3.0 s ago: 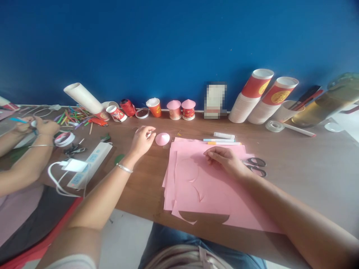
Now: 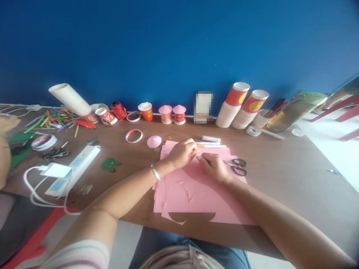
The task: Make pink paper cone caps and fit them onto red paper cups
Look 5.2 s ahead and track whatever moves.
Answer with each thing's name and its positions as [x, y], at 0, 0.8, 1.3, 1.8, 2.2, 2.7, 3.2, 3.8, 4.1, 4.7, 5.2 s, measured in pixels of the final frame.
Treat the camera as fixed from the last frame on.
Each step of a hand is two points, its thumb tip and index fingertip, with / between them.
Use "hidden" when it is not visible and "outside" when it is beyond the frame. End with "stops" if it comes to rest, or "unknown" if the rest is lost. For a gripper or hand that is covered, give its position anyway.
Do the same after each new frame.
pink paper cone cap: [154, 141] [151, 143] [153, 142] [151, 145] [150, 142] [164, 137] [198, 153] [192, 155] stops
left hand: [197, 150]/[194, 154] [155, 143]/[152, 134] [157, 148]/[155, 135] [154, 151]/[153, 136] [153, 144]/[149, 133] [161, 139]/[161, 129] [193, 153]/[193, 151] [193, 155]/[186, 158] [194, 155]/[185, 158] [196, 156]/[186, 159] [193, 157]/[184, 157]
right hand: [195, 157]/[206, 166] [195, 157]/[188, 155] [164, 144]/[161, 135] [156, 150]/[150, 135] [157, 147]/[150, 133] [179, 130]/[174, 135] [201, 148]/[202, 156] [195, 157]/[198, 162] [194, 157]/[203, 165] [191, 160]/[204, 165] [198, 151]/[207, 161]

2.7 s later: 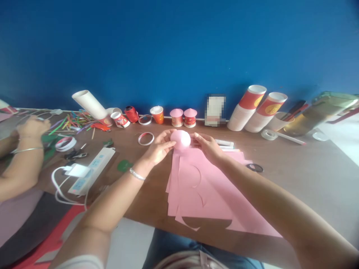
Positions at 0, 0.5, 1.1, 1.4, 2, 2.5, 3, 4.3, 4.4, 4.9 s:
pink paper cone cap: [181, 140] [217, 158] [211, 160] stops
left hand: [176, 142]/[175, 132] [208, 156]/[207, 154] [208, 159]/[200, 162] [209, 158]/[199, 161] [211, 160]/[200, 162] [208, 160]/[198, 160] stops
right hand: [194, 133]/[187, 138] [216, 152]/[216, 160] [210, 161]/[213, 166] [209, 161]/[218, 169] [207, 164]/[219, 169] [213, 155]/[221, 165] [219, 150]/[214, 164] unknown

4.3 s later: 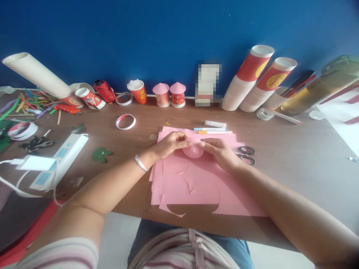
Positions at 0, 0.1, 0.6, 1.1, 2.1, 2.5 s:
pink paper cone cap: [194, 148] [193, 148] [193, 148] [193, 147] [147, 131] [136, 131]
left hand: [194, 144]/[185, 146] [193, 144]/[184, 146] [193, 144]/[185, 146] [194, 142]/[185, 145] [146, 126]/[144, 123] [138, 129]/[135, 124]

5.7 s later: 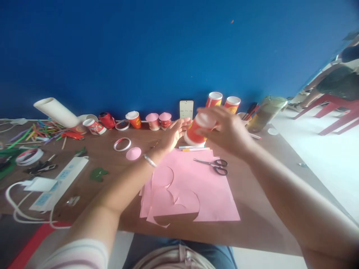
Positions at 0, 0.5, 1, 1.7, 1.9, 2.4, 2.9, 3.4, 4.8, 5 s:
red paper cup: [200, 129] [178, 161] [181, 167] stops
white marker with green end: [196, 150] [196, 150] [193, 151] [190, 155] [190, 153] [200, 147] [201, 143] [200, 141] [203, 139] [198, 141]
left hand: [183, 121]/[192, 119] [184, 168]/[187, 151] [171, 152]/[183, 153] [181, 155]/[183, 153] [181, 154]/[182, 152] [181, 158]/[183, 158] [180, 157]/[183, 158] [181, 158]/[183, 158] [179, 157]/[182, 154] [181, 154]/[182, 155]
right hand: [199, 128]/[196, 110] [191, 152]/[185, 148] [198, 151]/[196, 154] [190, 155]/[189, 154] [192, 153]/[191, 152] [199, 149]/[194, 149] [197, 150]/[197, 149] [198, 148]/[197, 150] [209, 134]/[207, 138] [205, 137]/[201, 139]

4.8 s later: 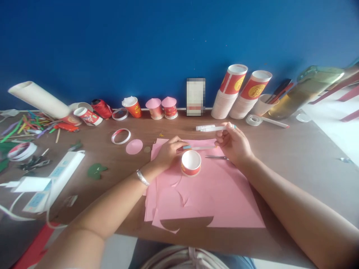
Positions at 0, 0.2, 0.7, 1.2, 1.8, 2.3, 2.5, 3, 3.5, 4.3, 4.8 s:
red paper cup: [191, 163] [191, 163] [191, 163] [191, 163] [189, 150] [183, 147] stops
white marker with green end: [218, 129] [212, 132] [221, 131] [221, 134] [210, 154] [214, 155] [215, 156] [216, 169] [214, 173] [221, 170] [216, 152]
left hand: [186, 150]/[190, 147] [189, 147]/[190, 148] [189, 140]/[192, 135] [187, 183]/[192, 146] [187, 144]/[197, 152] [182, 140]/[188, 142] [183, 141]/[188, 140] [184, 141]/[188, 140] [185, 142]/[188, 141] stops
right hand: [227, 122]/[223, 127] [223, 126]/[215, 129] [220, 130]/[220, 129] [224, 126]/[225, 132] [209, 147]/[209, 156] [204, 153]/[207, 158] [208, 154]/[204, 157] [203, 164]/[203, 166] [199, 166]/[199, 168] [199, 165]/[200, 167] [201, 152]/[202, 152]

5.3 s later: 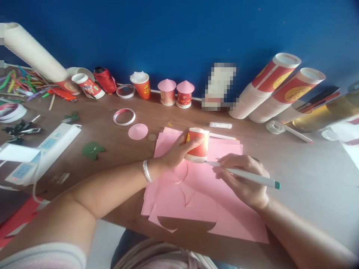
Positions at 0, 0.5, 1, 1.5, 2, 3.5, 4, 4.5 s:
white marker with green end: [243, 173] [234, 185] [232, 185] stops
right hand: [213, 165]/[220, 169] [213, 169]/[213, 172] [212, 168]/[211, 171] stops

